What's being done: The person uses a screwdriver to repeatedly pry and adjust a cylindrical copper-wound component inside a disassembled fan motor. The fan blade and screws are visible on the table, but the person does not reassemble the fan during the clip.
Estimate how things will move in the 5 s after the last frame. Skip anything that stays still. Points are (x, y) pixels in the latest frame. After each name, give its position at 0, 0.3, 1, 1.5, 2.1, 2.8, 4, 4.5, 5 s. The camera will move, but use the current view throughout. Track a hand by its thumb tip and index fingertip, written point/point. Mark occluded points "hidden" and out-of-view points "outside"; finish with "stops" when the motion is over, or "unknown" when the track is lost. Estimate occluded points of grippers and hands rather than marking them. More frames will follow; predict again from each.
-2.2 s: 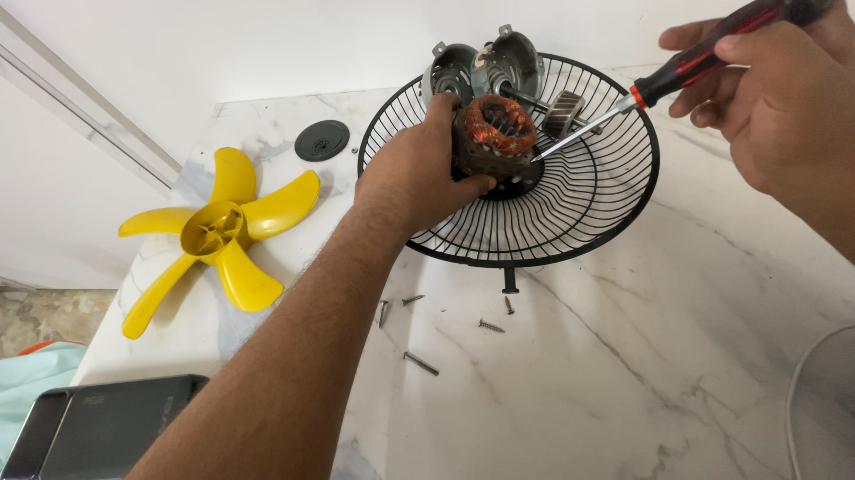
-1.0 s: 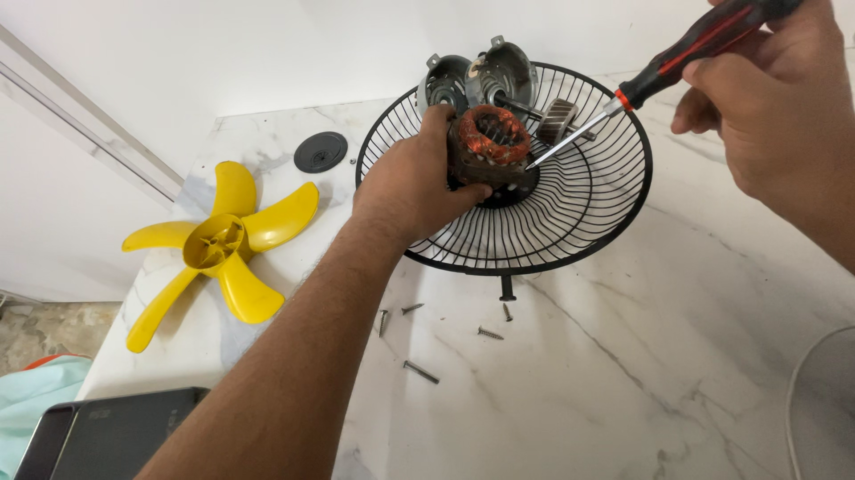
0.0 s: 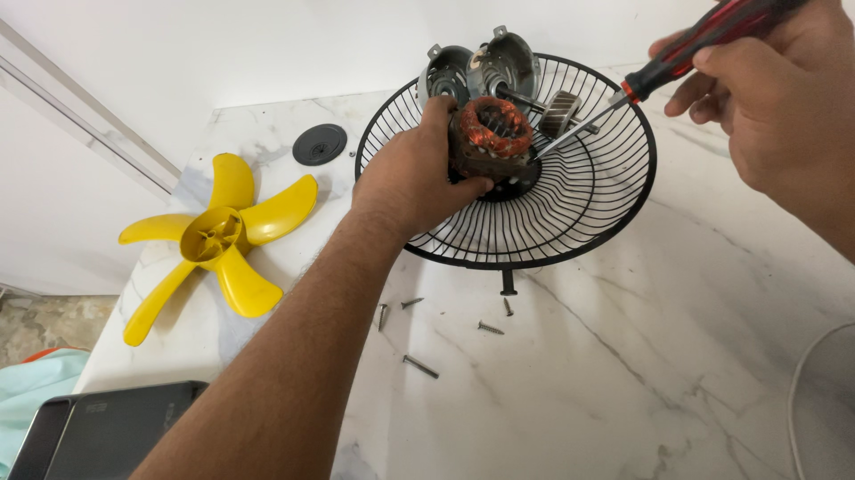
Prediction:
right hand: (714, 55)/(693, 53) (724, 22)/(722, 30) (696, 45)/(714, 16) (721, 60)/outside (695, 40)/(722, 1) (709, 34)/outside (712, 31)/(731, 3) (726, 39)/(710, 71) (720, 26)/(704, 60)

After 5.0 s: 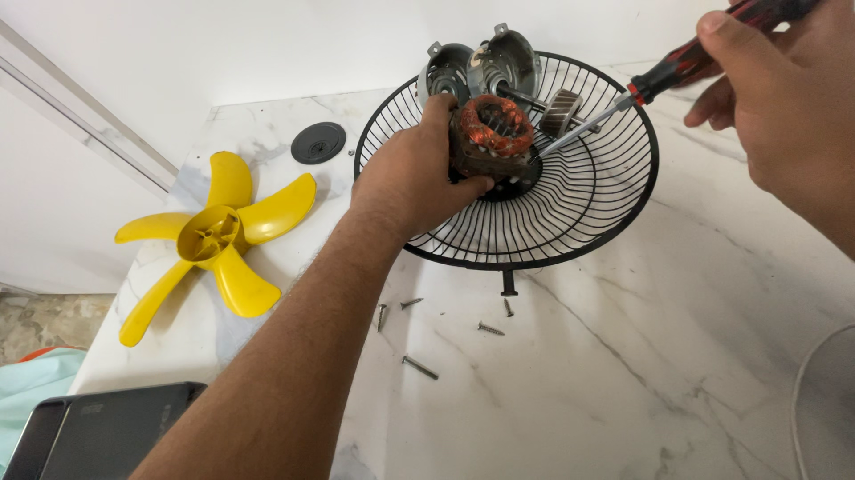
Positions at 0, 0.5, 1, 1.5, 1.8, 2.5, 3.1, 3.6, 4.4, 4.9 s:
right hand: (723, 24)/(707, 59) (725, 32)/(716, 39) (723, 18)/(720, 35) (750, 5)/(731, 35) (757, 25)/(733, 41) outside (758, 39)/(700, 67) (732, 27)/(741, 70) (736, 34)/outside (732, 23)/(748, 9)

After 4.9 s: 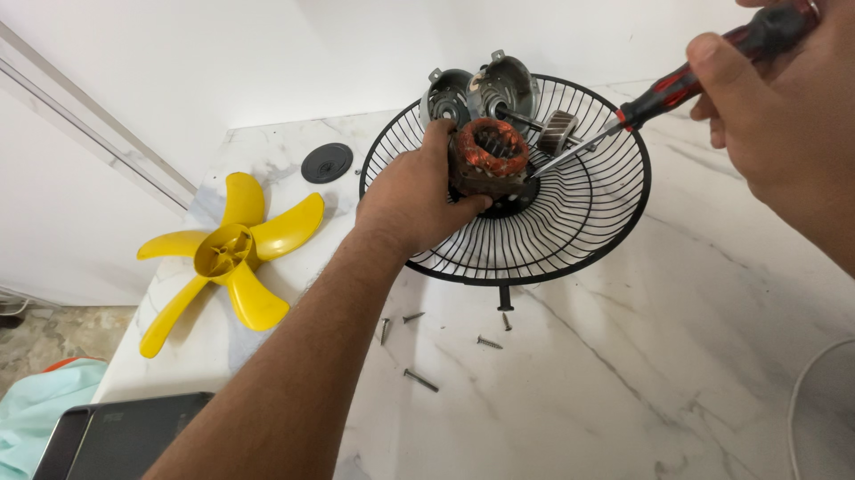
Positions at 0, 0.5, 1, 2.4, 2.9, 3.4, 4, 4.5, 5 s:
right hand: (717, 49)/(733, 35) (715, 51)/(712, 94) (729, 42)/(737, 28) (733, 48)/(715, 21) (725, 41)/(719, 35) (747, 15)/(736, 43) (679, 16)/(681, 45) (671, 41)/(684, 31) (683, 48)/(696, 32)

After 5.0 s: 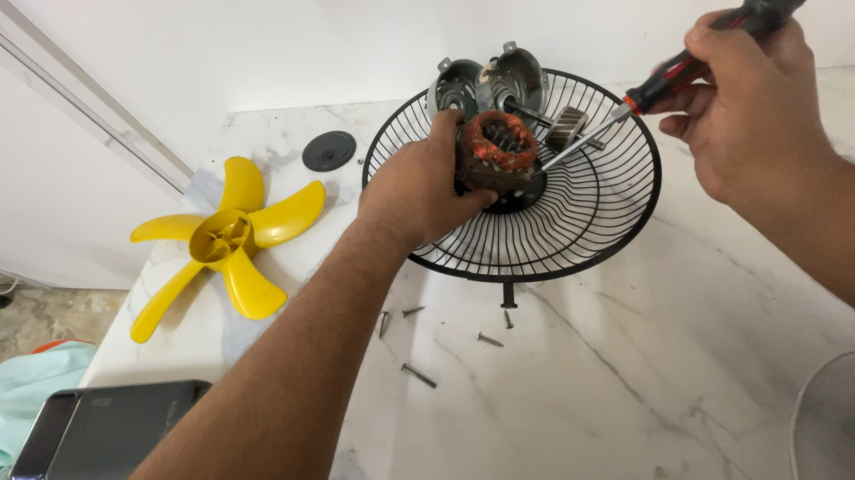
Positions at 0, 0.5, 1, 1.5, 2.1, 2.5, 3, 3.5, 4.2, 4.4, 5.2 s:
right hand: (704, 42)/(717, 26) (685, 60)/(704, 21) (665, 45)/(685, 39) (681, 47)/(695, 41) (669, 49)/(696, 20) (663, 55)/(691, 26) (658, 46)/(699, 25) (670, 49)/(700, 30) (669, 54)/(695, 34) (694, 79)/(702, 35) (682, 58)/(700, 15)

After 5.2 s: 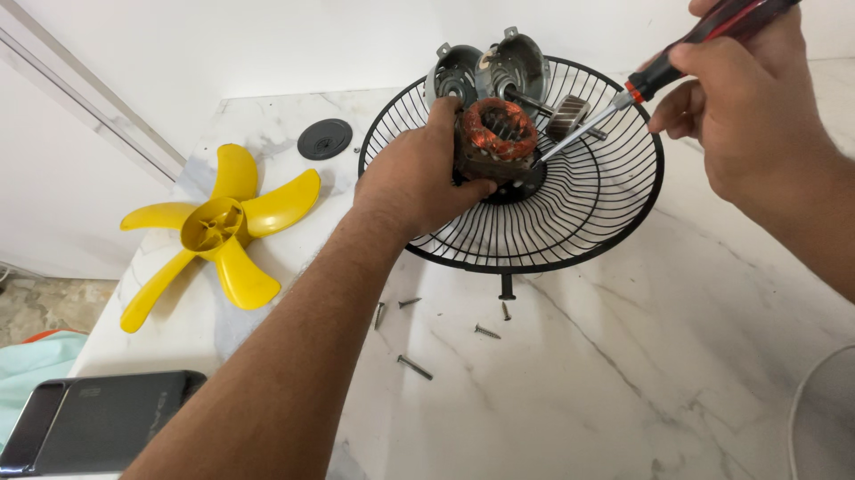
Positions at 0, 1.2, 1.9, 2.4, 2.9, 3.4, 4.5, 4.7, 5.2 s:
left hand: (484, 195)/(445, 104) (483, 195)/(446, 107) (485, 196)/(450, 110) (484, 195)/(449, 110) (484, 197)/(447, 116) (487, 197)/(448, 116) (493, 208)/(451, 129) (500, 209)/(453, 108) (510, 198)/(455, 110)
right hand: (688, 46)/(707, 3) (683, 60)/(689, 18) (686, 56)/(696, 14) (679, 54)/(687, 19) (670, 56)/(690, 11) (657, 52)/(692, 15) (671, 53)/(695, 1) (669, 50)/outside (674, 47)/outside

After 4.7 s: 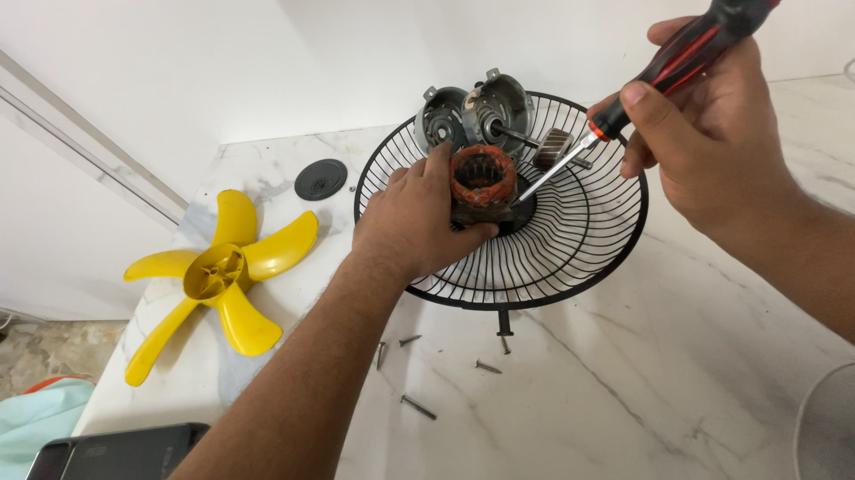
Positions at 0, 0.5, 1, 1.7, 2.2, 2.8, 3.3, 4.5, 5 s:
red and black screwdriver: (623, 111) (627, 103) (624, 110) (624, 113) (636, 123) (631, 122) (649, 107) (612, 103) (615, 97)
left hand: (492, 239)/(441, 143) (500, 228)/(443, 145) (479, 239)/(447, 148) (496, 240)/(453, 159) (496, 241)/(451, 164) (501, 251)/(460, 159) (493, 241)/(454, 162) (498, 240)/(464, 153) (490, 236)/(452, 126)
right hand: (640, 90)/(661, 38) (645, 87)/(675, 38) (639, 90)/(662, 36) (648, 98)/(670, 59) (659, 106)/(658, 56) (634, 92)/(657, 63) (672, 71)/(681, 55) (642, 95)/(648, 42) (629, 102)/(655, 38)

